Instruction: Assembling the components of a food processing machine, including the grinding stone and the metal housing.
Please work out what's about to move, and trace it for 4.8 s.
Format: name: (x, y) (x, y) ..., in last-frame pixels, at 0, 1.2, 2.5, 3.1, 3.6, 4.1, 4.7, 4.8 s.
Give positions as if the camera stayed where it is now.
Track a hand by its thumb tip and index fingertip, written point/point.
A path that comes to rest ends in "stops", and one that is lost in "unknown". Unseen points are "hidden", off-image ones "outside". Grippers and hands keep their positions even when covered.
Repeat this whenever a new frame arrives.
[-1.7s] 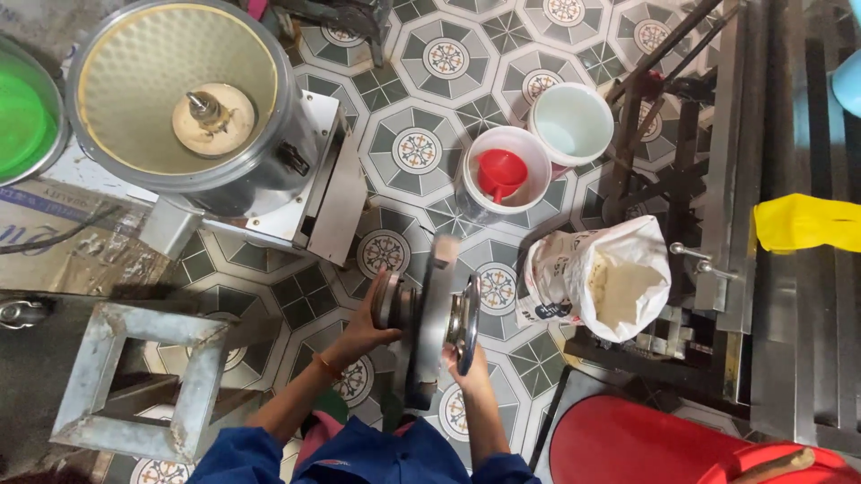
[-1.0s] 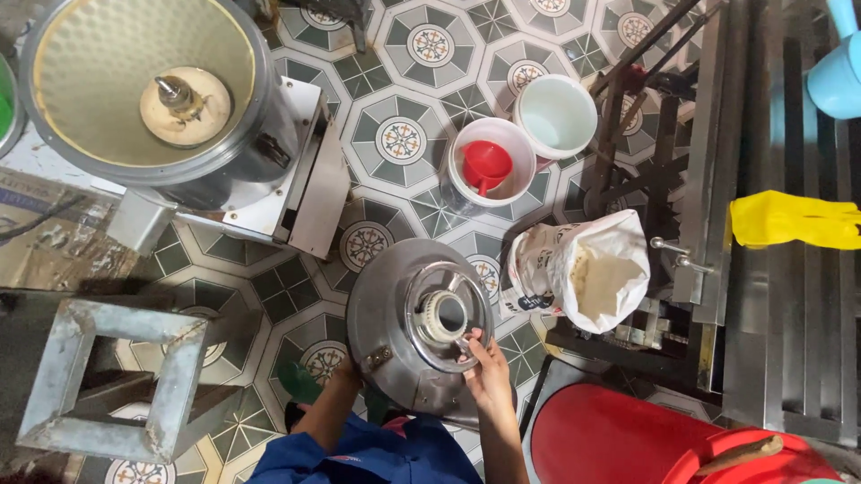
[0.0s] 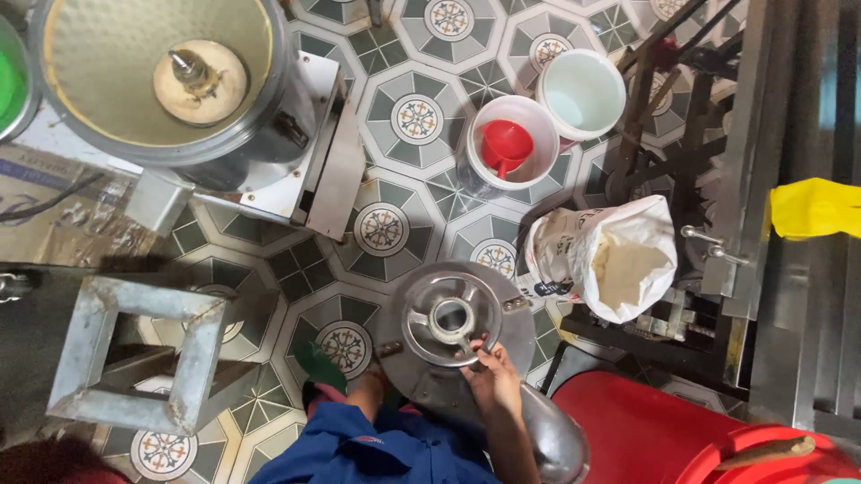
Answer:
round metal grinder lid with handwheel and spout: (453, 339) (445, 211) (158, 15) (165, 30) (169, 29) (184, 34) (168, 23) (166, 24)
left hand: (400, 345)/(405, 347) (381, 215)/(414, 181) (9, 92)/(43, 71) (36, 99)/(63, 84) (40, 96)/(73, 83) (60, 99)/(85, 83) (66, 90)/(82, 80) (65, 93)/(85, 84)
right hand: (480, 353)/(482, 343) (531, 198)/(530, 182) outside outside outside outside outside outside

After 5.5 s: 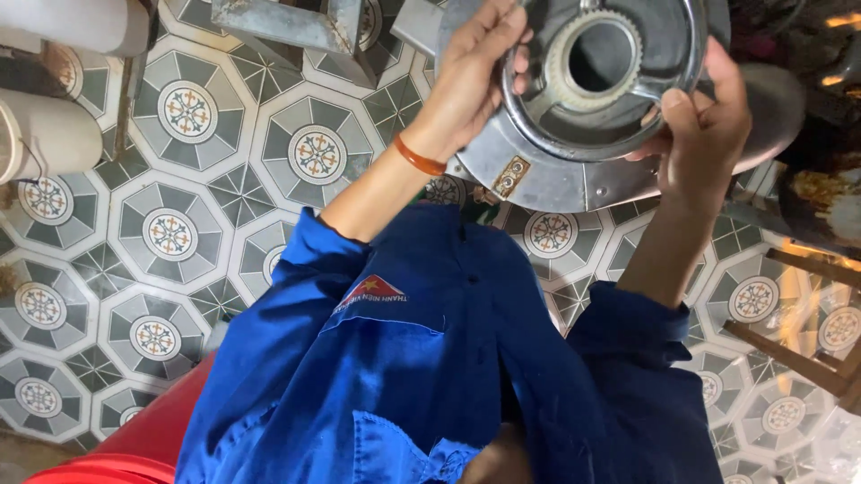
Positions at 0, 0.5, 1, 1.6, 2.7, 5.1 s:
round metal grinder lid with handwheel and spout: (597, 94) (595, 94) (598, 92) (592, 97) (589, 105) (580, 85)
left hand: (520, 17)/(528, 24) (521, 21)/(525, 26) (522, 27)/(533, 30) (518, 29)/(523, 42) (515, 22)/(522, 49) outside
right hand: (671, 98)/(696, 37) (672, 97)/(701, 39) (692, 88)/(729, 32) (670, 68)/(708, 11) (664, 79)/(689, 16) unknown

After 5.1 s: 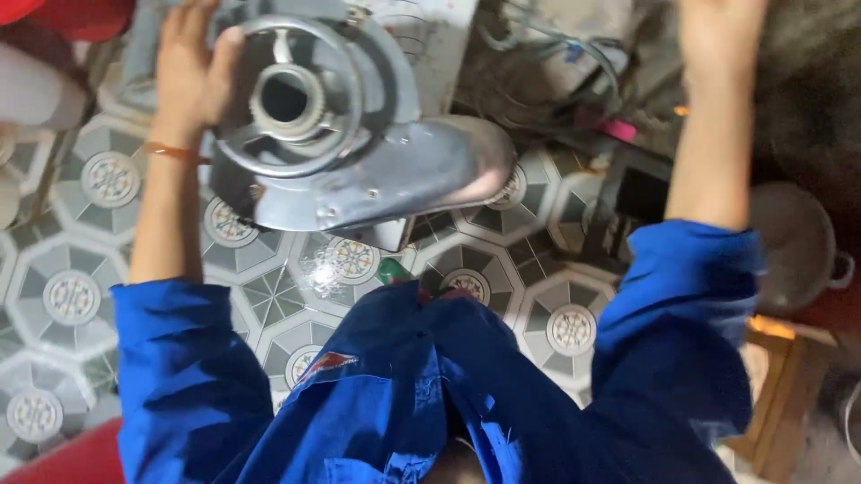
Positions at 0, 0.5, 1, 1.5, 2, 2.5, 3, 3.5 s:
left hand: (234, 31)/(218, 1) (153, 135)/(137, 108) (254, 256)/(237, 250) (257, 239)/(259, 236) (238, 222)/(224, 220) (252, 224)/(239, 216) (257, 221)/(241, 214) (273, 235)/(266, 227)

